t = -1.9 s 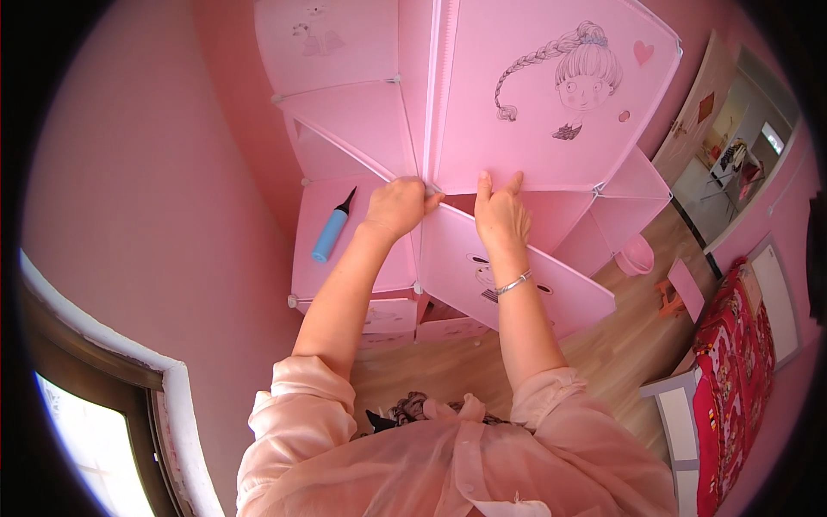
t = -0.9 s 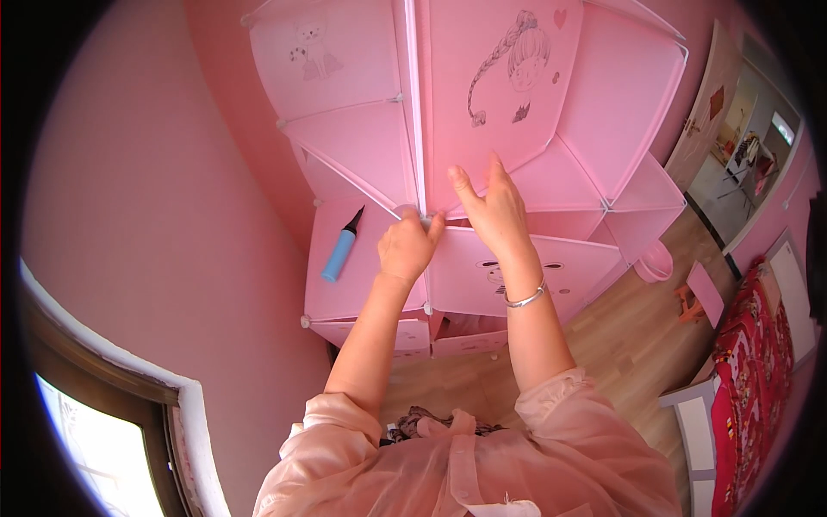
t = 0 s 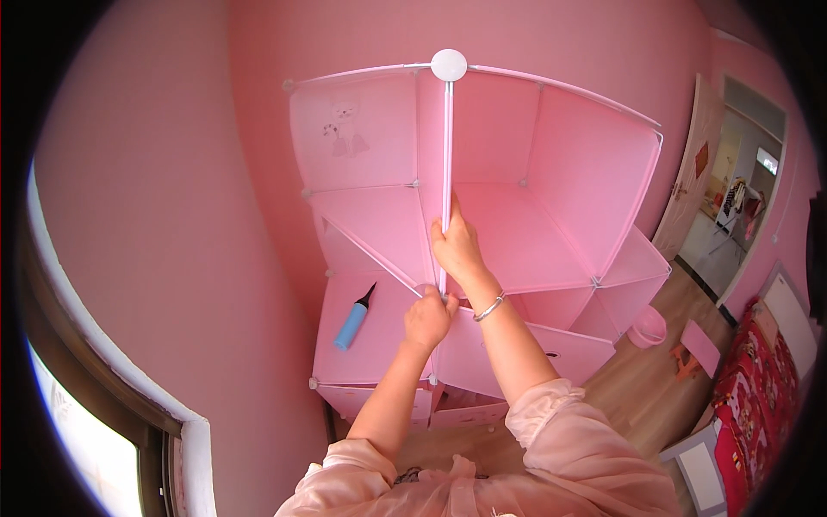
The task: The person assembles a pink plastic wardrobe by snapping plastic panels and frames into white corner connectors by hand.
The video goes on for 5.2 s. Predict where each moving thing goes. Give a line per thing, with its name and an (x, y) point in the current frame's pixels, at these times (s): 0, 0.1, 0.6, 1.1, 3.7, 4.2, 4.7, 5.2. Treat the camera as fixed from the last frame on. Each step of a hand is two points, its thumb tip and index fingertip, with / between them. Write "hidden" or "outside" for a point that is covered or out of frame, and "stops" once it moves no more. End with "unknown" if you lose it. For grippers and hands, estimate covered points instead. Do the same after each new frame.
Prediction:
pink plastic cube wardrobe: (465, 246) (469, 245) (456, 250) (426, 249) (380, 323) (342, 332) (337, 321) (344, 326)
left hand: (454, 295)/(435, 301) (456, 295)/(438, 300) (457, 293)/(441, 300) (466, 292)/(450, 299) (490, 357)/(479, 351) (435, 370)/(441, 351) (329, 240)/(318, 220) (397, 117)/(361, 122)
right hand: (436, 222)/(452, 182) (438, 220)/(453, 183) (415, 61)/(471, 66) (440, 67)/(492, 59) unknown

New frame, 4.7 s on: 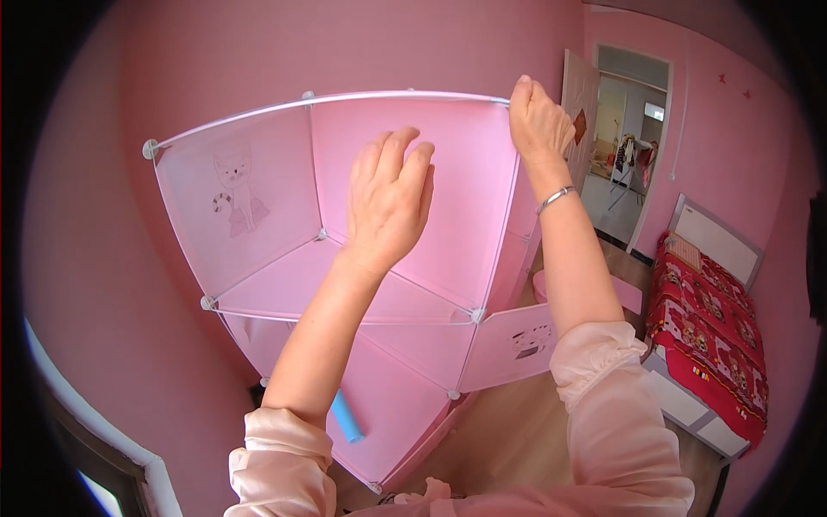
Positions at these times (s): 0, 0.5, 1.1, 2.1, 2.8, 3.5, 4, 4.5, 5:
pink plastic cube wardrobe: (375, 284) (398, 271) (384, 275) (385, 288) (369, 298) (354, 335) (352, 344) (338, 325) (301, 326)
white round corner connector: (208, 302) (208, 302) (208, 302) (208, 302) (208, 302) (208, 302) (208, 302) (208, 302) (220, 345)
left hand: (424, 169)/(431, 147) (459, 105)/(435, 105) (458, 103)/(439, 104) (478, 99)/(466, 101) (202, 284)/(186, 281) (198, 294)/(195, 291) (216, 331)/(214, 326) (215, 338)/(223, 336) (222, 344)/(223, 343)
right hand: (525, 80)/(524, 100) (504, 85)/(510, 103) (507, 83)/(508, 97) (502, 77)/(501, 88) (488, 209)/(495, 219) (509, 192)/(522, 195) (555, 205)/(561, 218) (539, 227)/(552, 226) (329, 372)/(323, 338)

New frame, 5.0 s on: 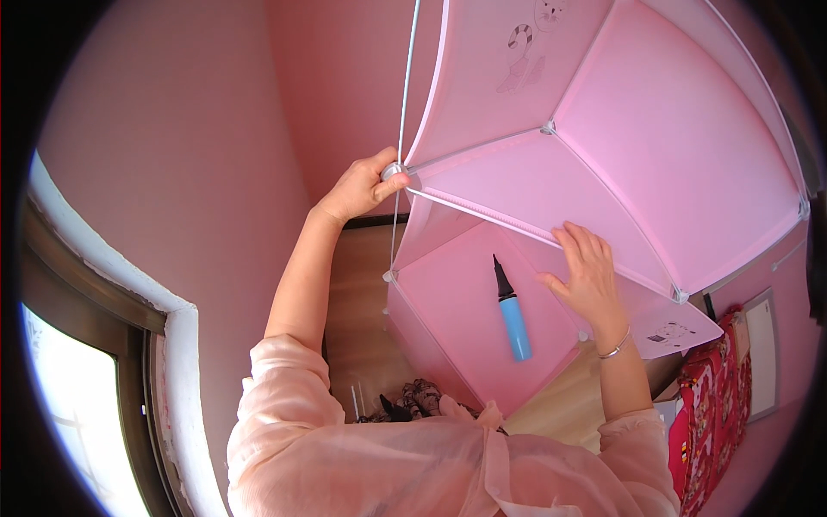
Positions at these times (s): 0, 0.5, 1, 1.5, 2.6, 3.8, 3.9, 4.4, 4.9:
pink plastic cube wardrobe: (562, 207) (556, 205) (557, 204) (555, 207) (580, 203) (571, 191) (573, 191) (563, 197) (556, 202)
white round corner connector: (394, 172) (407, 178) (400, 175) (386, 191) (504, 281) hidden hidden hidden hidden
left hand: (411, 173)/(399, 170) (397, 161)/(400, 173) (391, 149)/(396, 171) (378, 171)/(392, 184) (499, 264)/(500, 270) outside outside outside outside
right hand: (546, 270)/(565, 230) (538, 241)/(535, 212) (536, 239)/(533, 211) (537, 242)/(533, 215) (504, 294)/(505, 268) outside outside outside/(668, 3) outside/(668, 10)

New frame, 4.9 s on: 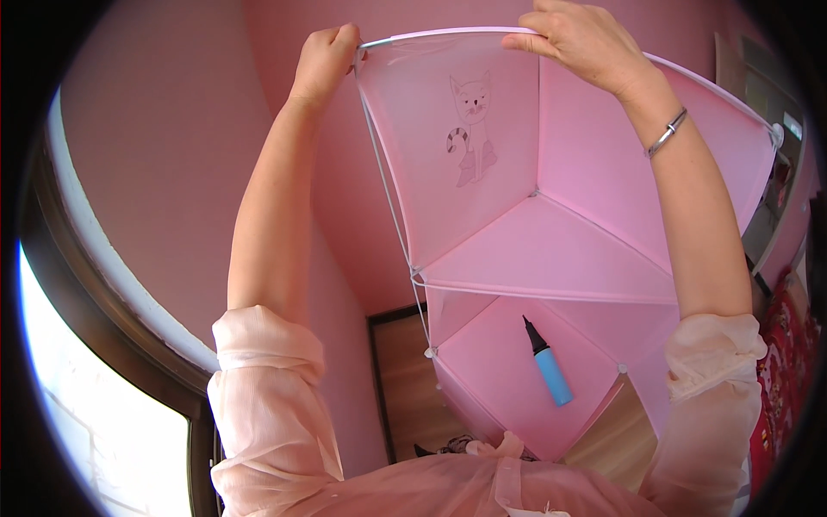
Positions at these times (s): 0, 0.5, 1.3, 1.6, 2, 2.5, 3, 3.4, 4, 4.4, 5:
pink plastic cube wardrobe: (549, 252) (553, 253) (553, 247) (559, 246) (560, 250) (568, 267) (590, 295) stops
wire-framed pink panel with cat drawing: (463, 140) (463, 140) (464, 156) (471, 142) (454, 195) (407, 221) (360, 271) (433, 362) (560, 478) (550, 515) outside
left hand: (352, 33)/(360, 57) (357, 20)/(342, 51) (393, 76)/(400, 82) (374, 62)/(399, 81) (394, 129)/(408, 149) (308, 177)/(325, 197) (237, 276)/(261, 290) (526, 482)/(502, 476) outside outside outside
right hand: (515, 42)/(545, 41) (508, 36)/(537, 35) (353, 75)/(368, 61) (353, 53)/(367, 41) outside (336, 72)/(369, 36) (409, 218)/(445, 233) (537, 371)/(501, 392) (592, 483)/(583, 474) (612, 505)/(629, 483) (645, 510)/(647, 496)

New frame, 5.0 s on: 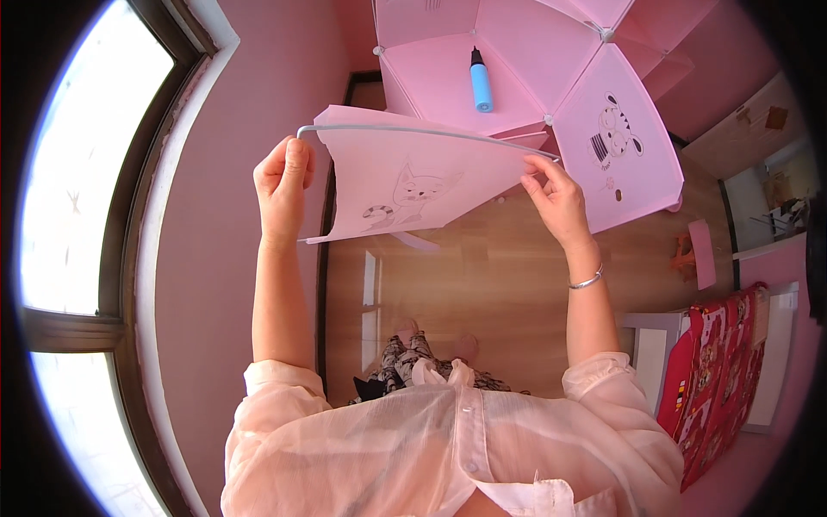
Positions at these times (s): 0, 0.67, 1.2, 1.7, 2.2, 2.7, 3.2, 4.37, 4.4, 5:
wire-framed pink panel with cat drawing: (413, 181) (466, 199) (414, 261) (388, 246) (332, 184) (395, 243) (433, 270) (517, 168) (519, 168) (525, 162)
large broken pink plastic piece: hidden hidden hidden (457, 315) (499, 281) (424, 298) stops
left hand: (295, 138)/(308, 171) (416, 201)/(405, 234) (344, 163)/(345, 193) (318, 166)/(318, 185) (324, 185)/(324, 207) (317, 217)/(319, 246) (341, 157)/(344, 168) (427, 309)/(428, 307) (421, 311)/(423, 310) (452, 242)/(452, 237)
right hand: (527, 180)/(529, 159) (495, 194)/(536, 143) (476, 244)/(491, 237) (514, 297)/(517, 293) (518, 289)/(522, 285) (498, 240)/(511, 225) (503, 260)/(525, 278) (609, 192)/(614, 225) (610, 190)/(613, 224) (643, 203)/(640, 246)

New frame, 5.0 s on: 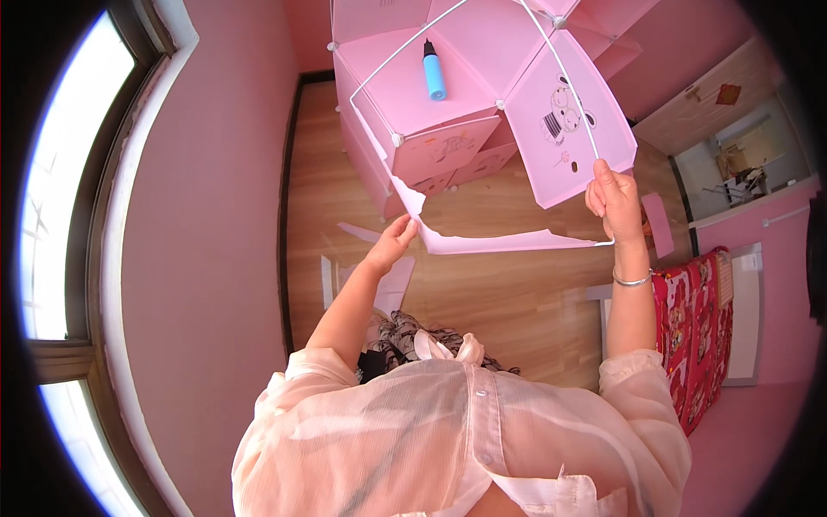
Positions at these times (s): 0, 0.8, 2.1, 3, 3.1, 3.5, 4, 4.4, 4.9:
wire-framed pink panel with cat drawing: (485, 136) (444, 156) (468, 152) (440, 155) (436, 156) (452, 156) (477, 153) (471, 149) (455, 156)
jagged pink plastic edge strip: hidden hidden (366, 188) (318, 190) (319, 197) (344, 240) hidden hidden hidden
left hand: (416, 222)/(416, 218) (367, 234)/(362, 236) (395, 263)/(369, 230) (365, 251)/(367, 250) (366, 255)/(369, 253) (345, 285)/(347, 285) (379, 259)/(379, 262) (409, 230)/(417, 233) (380, 225)/(383, 231)
right hand: (600, 160)/(602, 199) (567, 170)/(568, 210) (590, 164)/(588, 204) (574, 181)/(569, 212) (573, 182)/(568, 216) (573, 200)/(582, 230) (580, 199)/(589, 236) (587, 204)/(579, 242) (534, 212)/(525, 229)

